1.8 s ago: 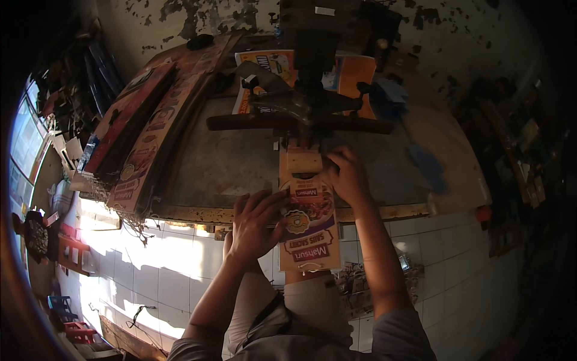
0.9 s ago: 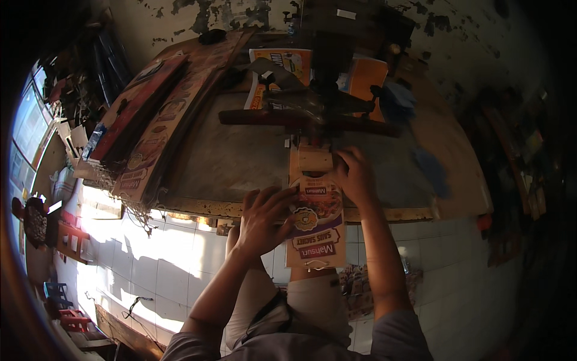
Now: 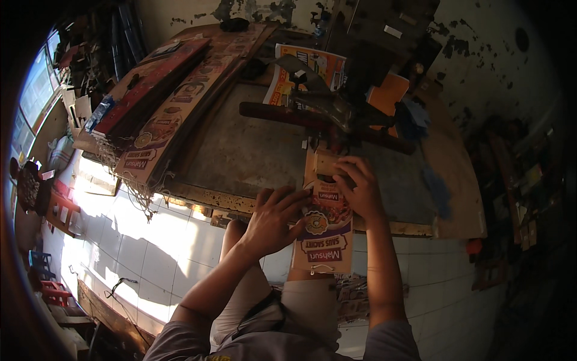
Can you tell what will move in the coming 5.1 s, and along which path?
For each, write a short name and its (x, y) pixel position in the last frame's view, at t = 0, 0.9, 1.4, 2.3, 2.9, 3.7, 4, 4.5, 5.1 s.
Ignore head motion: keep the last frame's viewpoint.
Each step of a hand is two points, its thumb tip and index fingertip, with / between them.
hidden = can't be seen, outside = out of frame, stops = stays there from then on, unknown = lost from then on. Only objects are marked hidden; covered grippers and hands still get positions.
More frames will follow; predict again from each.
small wooden jig block: (329, 165) (320, 165) (321, 164) (328, 166) (398, 196) stops
left hand: (306, 220)/(308, 201) (299, 215)/(304, 198) (300, 215)/(304, 199) (281, 225)/(283, 203) (247, 223)/(238, 203) (250, 218)/(236, 207) stops
right hand: (337, 178)/(337, 166) (349, 175)/(347, 163) (347, 173)/(347, 161) (332, 185)/(337, 171) (390, 220)/(400, 210) (397, 238)/(412, 225) stops

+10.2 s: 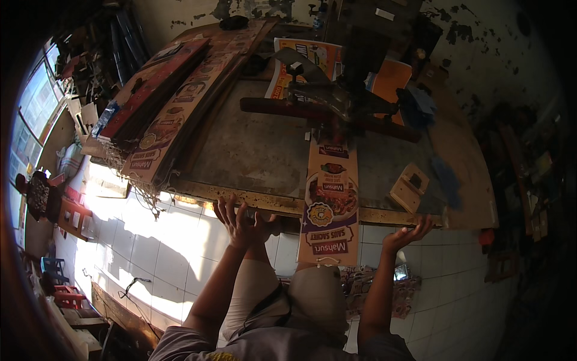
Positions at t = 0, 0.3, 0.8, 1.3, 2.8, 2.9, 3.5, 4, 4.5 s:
Mahsuri printed cardboard hanger strip with string: (332, 196) (332, 196) (332, 196) (334, 194) (343, 192) (346, 196) (348, 190) (351, 180) (346, 174)
left hand: (256, 212)/(242, 202) (256, 212)/(243, 202) (256, 212)/(244, 200) (260, 216)/(249, 197) (311, 98)/(314, 93) (316, 96)/(317, 91) (327, 82)/(334, 83) (334, 75)/(336, 66) (325, 71)/(329, 66)

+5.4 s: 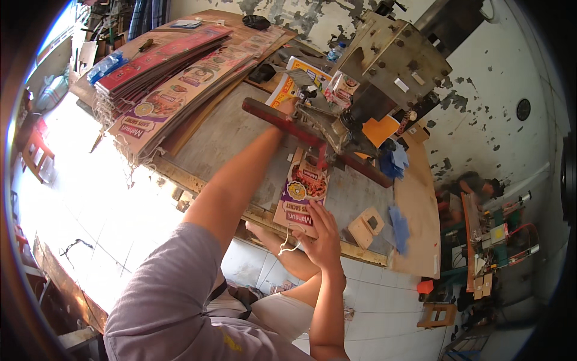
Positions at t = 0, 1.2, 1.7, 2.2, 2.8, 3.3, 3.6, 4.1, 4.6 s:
Mahsuri printed cardboard hanger strip with string: (305, 188) (317, 202) stops
left hand: (300, 107)/(298, 99) (292, 226)/(301, 199) stops
right hand: (292, 232)/(310, 207) (302, 239)/(320, 213) stops

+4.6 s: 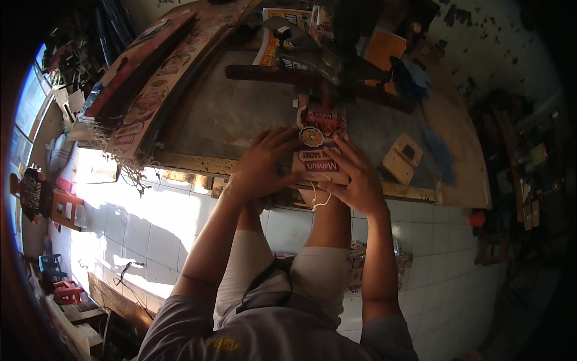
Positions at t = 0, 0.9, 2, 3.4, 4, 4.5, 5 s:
small wooden jig block: (402, 158) (396, 154) (334, 151) stops
left hand: (302, 176)/(301, 140) (303, 173)/(301, 139) (304, 177)/(297, 137) (318, 120)/(315, 114) (311, 127)/(298, 94) (307, 133)/(305, 109) (316, 141)/(316, 139)
right hand: (319, 186)/(329, 150) (384, 178)/(390, 164) (396, 165)/(398, 157) (369, 128)/(377, 111) (362, 135)/(367, 118) (362, 136)/(364, 124) (357, 142)/(355, 137)

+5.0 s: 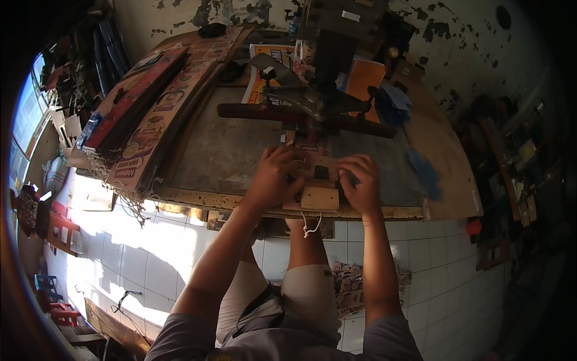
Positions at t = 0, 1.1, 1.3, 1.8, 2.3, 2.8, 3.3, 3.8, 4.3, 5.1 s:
small wooden jig block: (320, 183) (320, 183) (319, 183) (335, 188) (333, 208) (322, 209) (312, 167) (310, 152) stops
Mahsuri printed cardboard hanger strip with string: (305, 171) (305, 171) (305, 171) (302, 169) (306, 170) (306, 168) (293, 169) (302, 171) stops
left hand: (303, 174)/(303, 171) (293, 172)/(294, 160) (287, 210)/(288, 192) (305, 229)/(304, 202) (326, 242)/(327, 214) (329, 240)/(330, 215) (324, 234)/(327, 208) (325, 235)/(332, 205) stops
right hand: (342, 170)/(340, 166) (356, 169)/(356, 166) (329, 201)/(333, 187) (328, 221)/(336, 200) (325, 248)/(335, 227) (317, 248)/(322, 226) (313, 202)/(313, 182) (310, 172)/(310, 154) (315, 173)/(314, 159) (316, 169)/(316, 158)

